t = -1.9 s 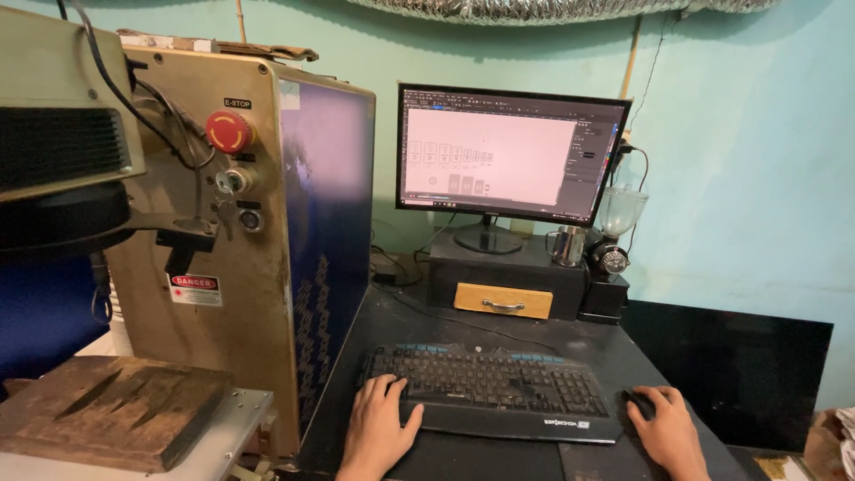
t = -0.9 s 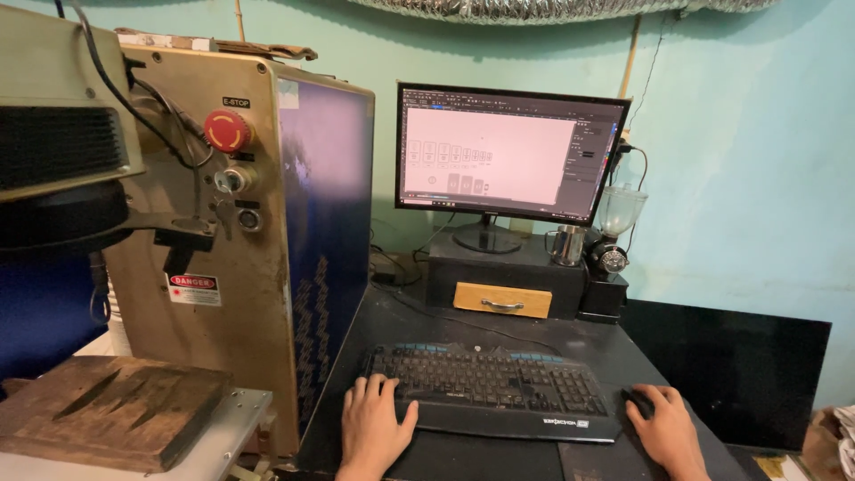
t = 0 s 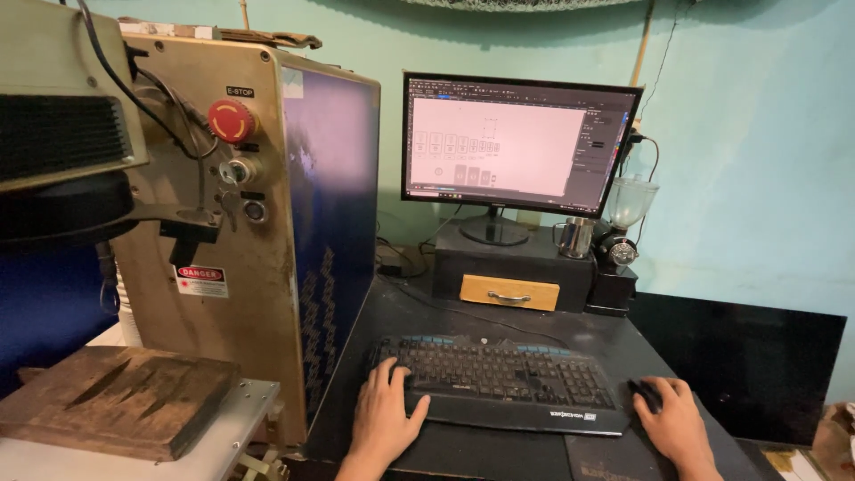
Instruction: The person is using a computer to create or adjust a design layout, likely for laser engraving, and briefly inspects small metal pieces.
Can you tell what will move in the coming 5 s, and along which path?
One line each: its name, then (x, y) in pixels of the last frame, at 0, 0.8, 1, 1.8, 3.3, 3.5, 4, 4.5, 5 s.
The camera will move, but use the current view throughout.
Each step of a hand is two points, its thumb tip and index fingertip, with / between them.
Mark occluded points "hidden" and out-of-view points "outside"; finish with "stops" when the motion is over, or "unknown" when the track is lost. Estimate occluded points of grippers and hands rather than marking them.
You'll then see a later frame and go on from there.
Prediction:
left hand: (427, 396)/(410, 376) (428, 396)/(413, 373) (428, 395)/(413, 374) (428, 395)/(413, 374) (434, 402)/(431, 377) (435, 402)/(431, 380) (433, 400)/(410, 373) (466, 404)/(457, 374) (514, 396)/(484, 370)

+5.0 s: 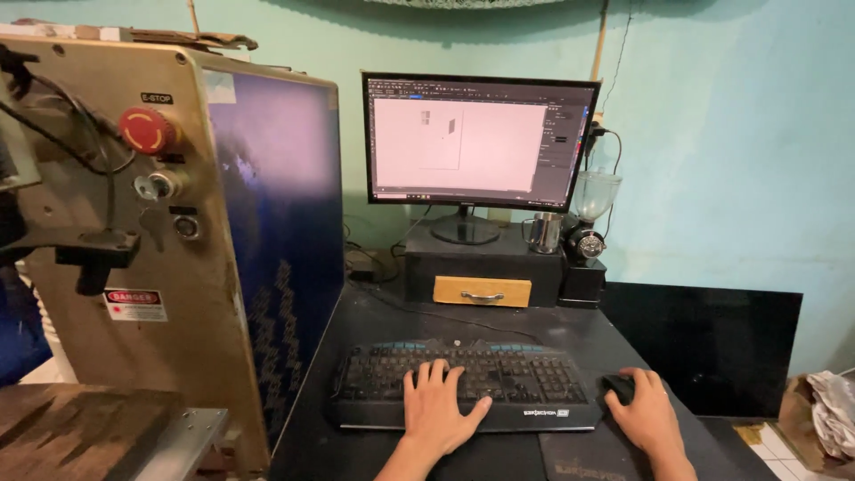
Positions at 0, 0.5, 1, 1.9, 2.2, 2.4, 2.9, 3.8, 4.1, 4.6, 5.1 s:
left hand: (490, 396)/(460, 371) (429, 394)/(404, 369) (385, 406)/(380, 383) stops

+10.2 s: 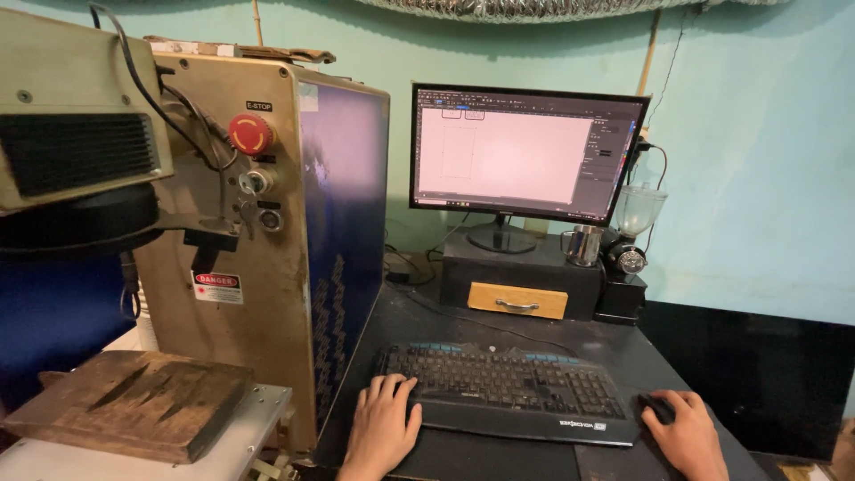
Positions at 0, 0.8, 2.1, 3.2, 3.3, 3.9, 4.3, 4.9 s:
left hand: (421, 403)/(416, 382) (422, 404)/(415, 382) (485, 409)/(486, 393) stops
right hand: (644, 406)/(650, 397) (569, 404)/(576, 393) (570, 408)/(579, 397) (568, 402)/(575, 386) (568, 402)/(575, 386) (595, 406)/(602, 394) (627, 400)/(635, 388) (650, 419)/(656, 399)

